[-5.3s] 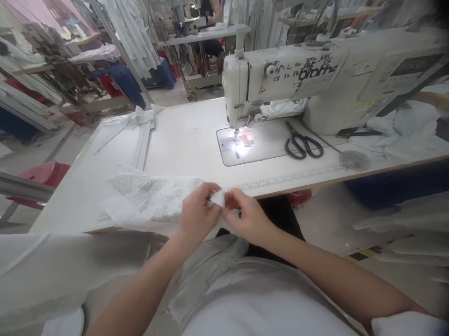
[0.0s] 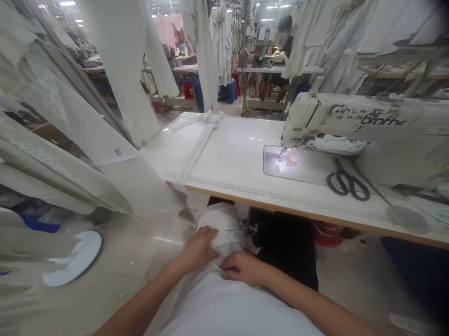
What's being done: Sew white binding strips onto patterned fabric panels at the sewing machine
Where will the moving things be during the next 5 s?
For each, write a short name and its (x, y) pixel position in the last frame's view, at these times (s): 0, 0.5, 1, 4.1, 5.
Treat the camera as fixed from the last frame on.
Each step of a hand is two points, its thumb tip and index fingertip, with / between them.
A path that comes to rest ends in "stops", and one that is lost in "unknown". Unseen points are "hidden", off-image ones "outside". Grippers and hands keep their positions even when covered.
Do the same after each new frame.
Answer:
leopard-patterned white fabric panel: (221, 233) (217, 225) (219, 171) (257, 164) (257, 164)
left hand: (212, 245)/(214, 234) (205, 218)/(202, 230) (196, 156)/(194, 147) (282, 221)/(279, 218) (283, 223)/(279, 223)
right hand: (224, 278)/(223, 280) (241, 239)/(233, 241) (260, 180)/(254, 183) (364, 262)/(348, 264) (386, 278)/(378, 283)

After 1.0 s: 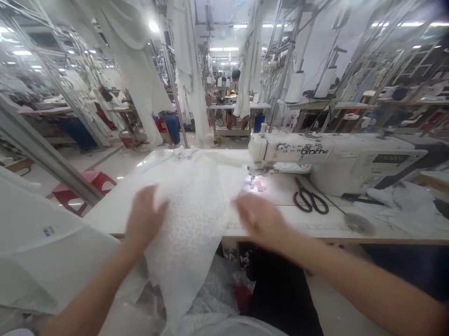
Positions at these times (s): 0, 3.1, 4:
leopard-patterned white fabric panel: (193, 219) (232, 199) (232, 199)
left hand: (168, 204)/(165, 193) (268, 253)/(264, 250) (270, 253)/(266, 253)
right hand: (235, 220)/(230, 224) (348, 280)/(336, 286) (371, 291)/(367, 298)

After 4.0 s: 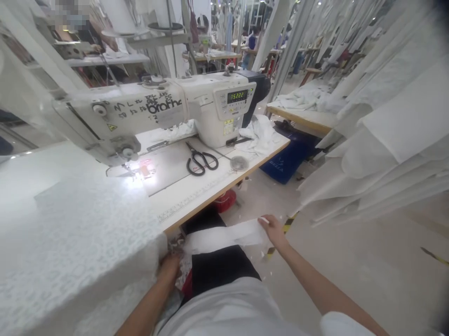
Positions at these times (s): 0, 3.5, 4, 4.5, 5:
leopard-patterned white fabric panel: (81, 238) (84, 245) (87, 252) (88, 258) (95, 257)
white binding strip: (223, 237) (139, 223) (141, 226) (143, 225) (148, 221)
left hand: (188, 241)/(187, 241) (128, 197)/(133, 185) (130, 200)/(132, 186) (127, 189)/(129, 180) (86, 221)/(78, 209)

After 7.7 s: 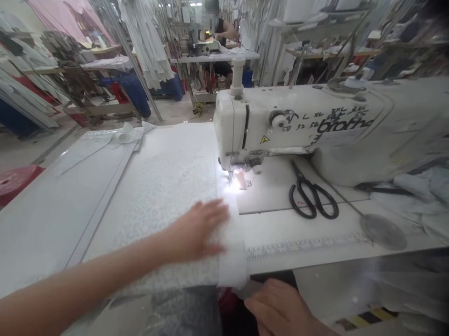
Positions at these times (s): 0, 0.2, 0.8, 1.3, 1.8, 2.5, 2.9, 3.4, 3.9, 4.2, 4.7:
leopard-patterned white fabric panel: (168, 219) (169, 219) (177, 232) (176, 232) (175, 236) (166, 214) (170, 195) (173, 173) (177, 167) stops
white binding strip: (229, 219) (230, 214) (237, 241) (237, 239) (236, 237) (228, 212) (226, 190) (217, 164) (214, 154) stops
left hand: (223, 245)/(233, 212) (210, 299)/(237, 276) outside outside outside (224, 232)/(230, 209) (222, 232)/(231, 215) (225, 205)/(232, 195) (224, 192)/(231, 186) stops
right hand: (257, 295)/(240, 284) (245, 300)/(237, 280) outside outside outside (251, 278)/(238, 284) (239, 228)/(235, 235) (235, 199)/(231, 200) (236, 195)/(230, 190) (236, 197)/(231, 188) (238, 195)/(231, 186)

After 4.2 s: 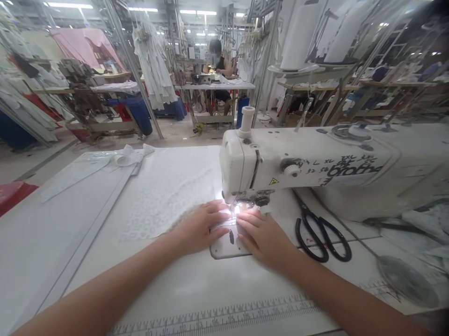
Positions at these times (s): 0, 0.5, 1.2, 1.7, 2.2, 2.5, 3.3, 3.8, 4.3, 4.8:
black scissors: (317, 230) (317, 230) (317, 230) (317, 230) (317, 230) (317, 230) (316, 229) (316, 225) outside outside
leopard-patterned white fabric panel: (175, 199) (176, 200) (163, 277) (159, 278) (165, 283) (164, 274) (167, 278) (162, 271) outside outside
white binding strip: (218, 185) (219, 186) (176, 217) (168, 223) (165, 221) (167, 215) (164, 210) (161, 209) (132, 267) (114, 307)
left hand: (228, 230)/(236, 221) (229, 230)/(235, 221) (175, 309)/(146, 328) (233, 252)/(239, 230) (231, 257)/(238, 232) (229, 245)/(236, 222) (223, 212)/(230, 212) (223, 200)/(225, 201) (229, 310)/(216, 315) outside
right hand: (242, 234)/(235, 223) (244, 233)/(235, 220) (244, 252)/(237, 226) (251, 244)/(245, 231) (248, 253)/(239, 236) (243, 248)/(237, 224) (319, 235)/(328, 227) (320, 241)/(326, 239) outside outside

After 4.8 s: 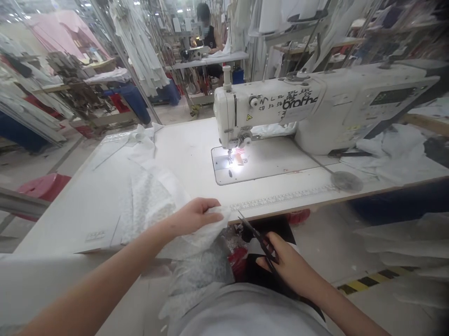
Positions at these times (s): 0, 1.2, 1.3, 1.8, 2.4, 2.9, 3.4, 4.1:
black scissors: (262, 243) (260, 249) (259, 249) (262, 252) (279, 183) (289, 161) stops
leopard-patterned white fabric panel: (156, 205) (159, 205) (159, 205) (161, 204) (162, 209) (165, 208) (163, 198) (175, 226)
white binding strip: (167, 182) (176, 193) (176, 193) (178, 190) (170, 176) (169, 174) (179, 177) (189, 194)
left hand: (226, 216)/(222, 222) (225, 207)/(223, 213) (226, 208)/(223, 215) (225, 209)/(223, 217) (226, 182)/(224, 184) (213, 193)/(223, 190) (231, 199)/(235, 194) (230, 215)/(233, 211)
right hand: (260, 256)/(269, 253) (257, 261)/(270, 260) (255, 261)/(268, 260) (251, 261)/(264, 267) (283, 192)/(289, 183) (239, 229)/(233, 233) (244, 195)/(243, 193) (240, 223)/(238, 236)

